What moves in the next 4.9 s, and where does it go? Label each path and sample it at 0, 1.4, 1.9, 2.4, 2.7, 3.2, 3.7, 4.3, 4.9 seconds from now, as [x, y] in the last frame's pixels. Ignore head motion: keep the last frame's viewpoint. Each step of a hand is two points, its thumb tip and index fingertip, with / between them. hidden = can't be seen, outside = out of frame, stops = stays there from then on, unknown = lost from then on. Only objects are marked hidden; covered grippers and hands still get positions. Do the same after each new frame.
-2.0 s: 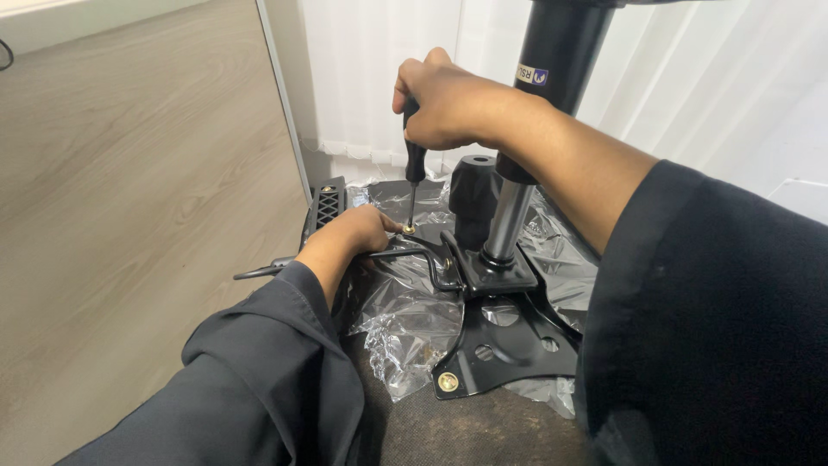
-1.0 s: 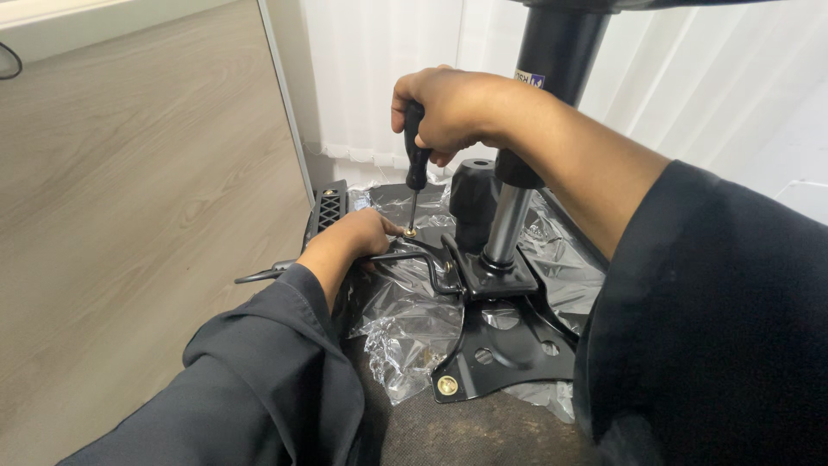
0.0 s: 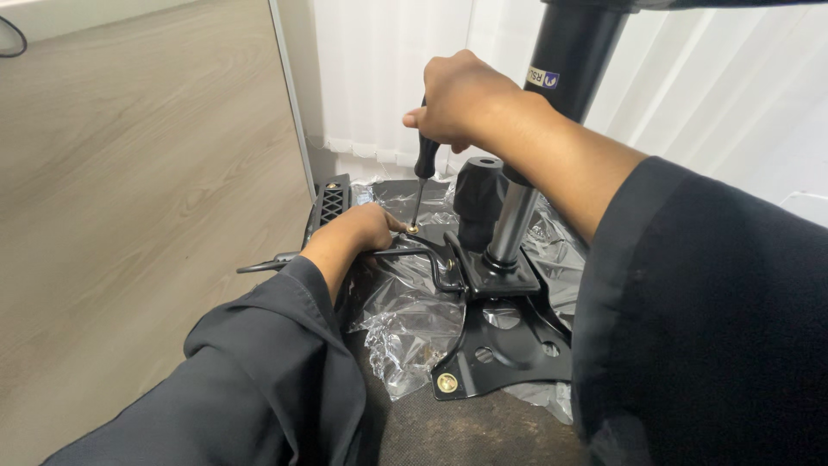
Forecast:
right hand: [407, 120]/[446, 127] [438, 141]/[421, 105] [420, 133]/[460, 140] [418, 129]/[433, 94] [416, 134]/[428, 125] [415, 134]/[437, 100] [391, 115]/[444, 122] [414, 134]/[433, 126] [405, 125]/[407, 123]

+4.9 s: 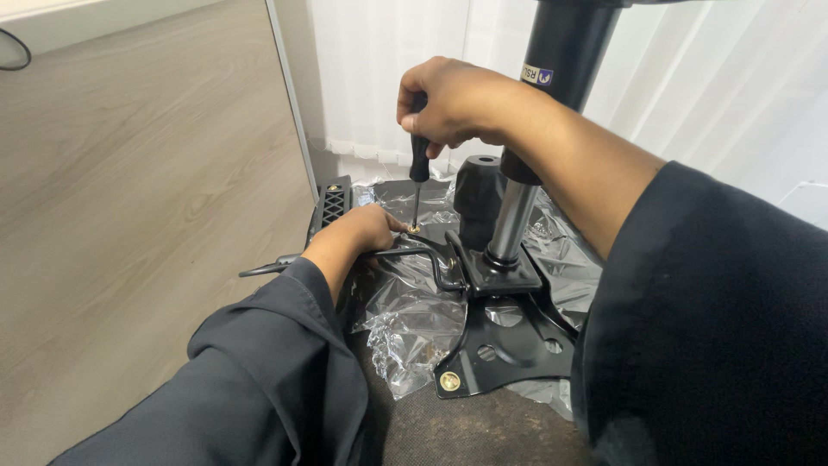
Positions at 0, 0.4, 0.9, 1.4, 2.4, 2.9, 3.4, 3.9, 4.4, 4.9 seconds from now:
right hand: [403, 125]/[405, 123] [405, 113]/[449, 130] [438, 137]/[413, 115] [401, 111]/[459, 133] [406, 127]/[442, 117] [419, 145]/[418, 127] [413, 122]/[443, 118] [422, 146]/[415, 125] [411, 131]/[433, 120] [406, 123]/[444, 107]

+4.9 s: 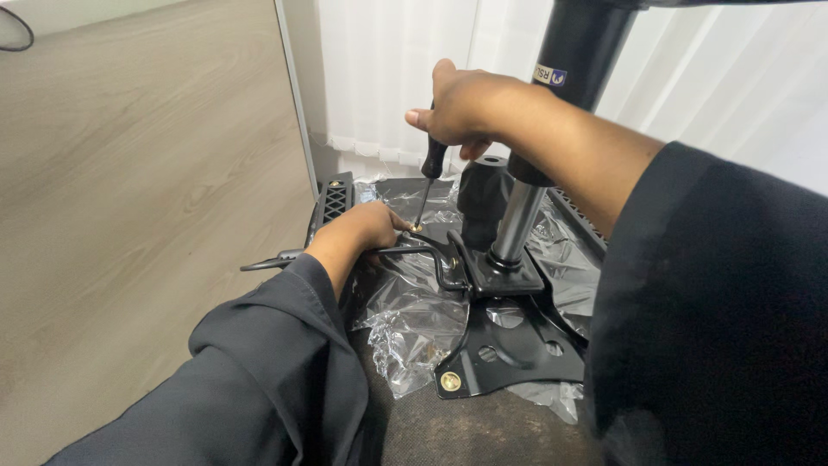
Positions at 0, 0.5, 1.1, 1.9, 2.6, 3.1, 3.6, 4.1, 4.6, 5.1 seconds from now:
black-handled screwdriver: [435, 158] [429, 159] [434, 160] [423, 150] [427, 158] [427, 151] [478, 168] [517, 188] [546, 237] [513, 259]
left hand: [382, 244]/[413, 226] [384, 241]/[414, 226] [383, 246]/[414, 227] [384, 241]/[412, 225] [382, 242]/[413, 223] [387, 213]/[402, 202] [416, 233]/[426, 220] [443, 260]/[448, 241] [462, 315]/[484, 301] [452, 351]/[465, 332]
right hand: [414, 116]/[454, 101] [429, 139]/[432, 125] [419, 130]/[445, 100] [439, 119]/[419, 102] [420, 125]/[449, 115] [427, 132]/[451, 112] [494, 141]/[518, 132] [559, 143]/[580, 143] [584, 231]/[589, 155] [543, 227]/[551, 124]

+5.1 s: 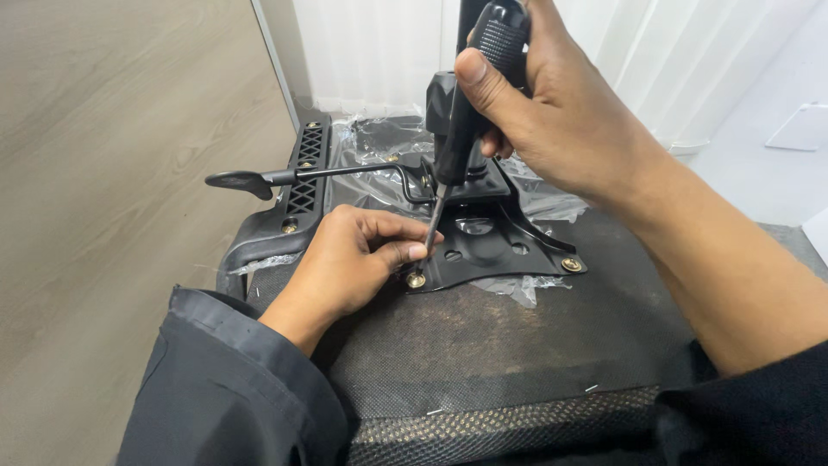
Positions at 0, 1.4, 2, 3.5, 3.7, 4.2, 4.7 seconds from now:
black-handled screwdriver: [461, 140] [436, 147] [432, 147] [520, 136] [554, 134] [618, 127] [617, 130]
left hand: [422, 251]/[435, 235] [416, 253]/[420, 257] [417, 257]/[422, 259] [477, 253]/[482, 249] [509, 249]/[512, 248] [565, 228]/[576, 225] [563, 227]/[571, 226]
right hand: [459, 66]/outside [444, 46]/[427, 20] outside/[438, 37] outside outside outside outside/[652, 3]

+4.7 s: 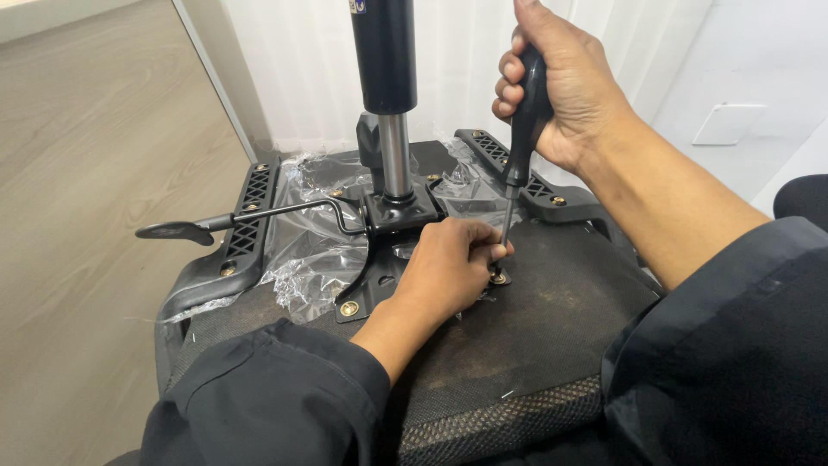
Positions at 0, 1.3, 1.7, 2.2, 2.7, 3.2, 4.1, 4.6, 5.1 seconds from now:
black-handled screwdriver: [520, 155] [510, 163] [505, 176] [516, 154] [525, 152] [550, 125] [585, 100] stops
left hand: [493, 246]/[501, 244] [501, 250]/[506, 259] [501, 252]/[506, 263] [500, 246]/[505, 256] [502, 242]/[510, 255] [525, 222]/[531, 227] [535, 198]/[541, 189] stops
right hand: outside/[525, 47] [506, 25]/[506, 65] [495, 24]/[492, 63] [541, 38]/[504, 52] [544, 52]/[517, 48] [570, 33]/[548, 43] [609, 21]/[594, 36] [604, 22]/[590, 36] [605, 15]/[584, 21]

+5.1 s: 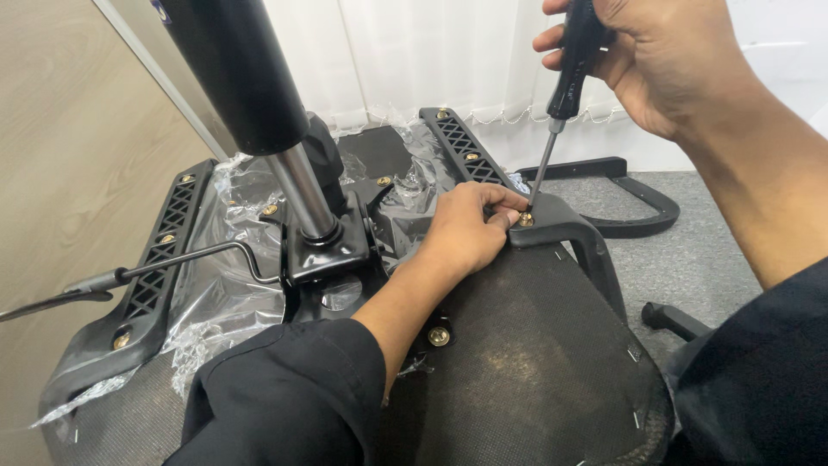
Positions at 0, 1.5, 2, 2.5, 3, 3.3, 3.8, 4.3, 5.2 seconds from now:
black-handled screwdriver: [567, 93] [554, 99] [551, 98] [539, 102] [551, 99] [542, 101] [538, 97] [541, 99] [548, 102]
left hand: [514, 213]/[521, 203] [517, 218]/[524, 201] [519, 217]/[526, 203] [529, 201]/[524, 195] [527, 200]/[533, 200] [532, 204]/[524, 200] [529, 200]/[533, 204] [533, 193]/[530, 189] [525, 204]/[531, 210]
right hand: outside [558, 7]/outside [515, 27]/[538, 20] [499, 26]/[534, 30] [511, 7]/[538, 0] outside/[517, 4] outside/[521, 3] outside/[522, 7] [564, 15]/outside

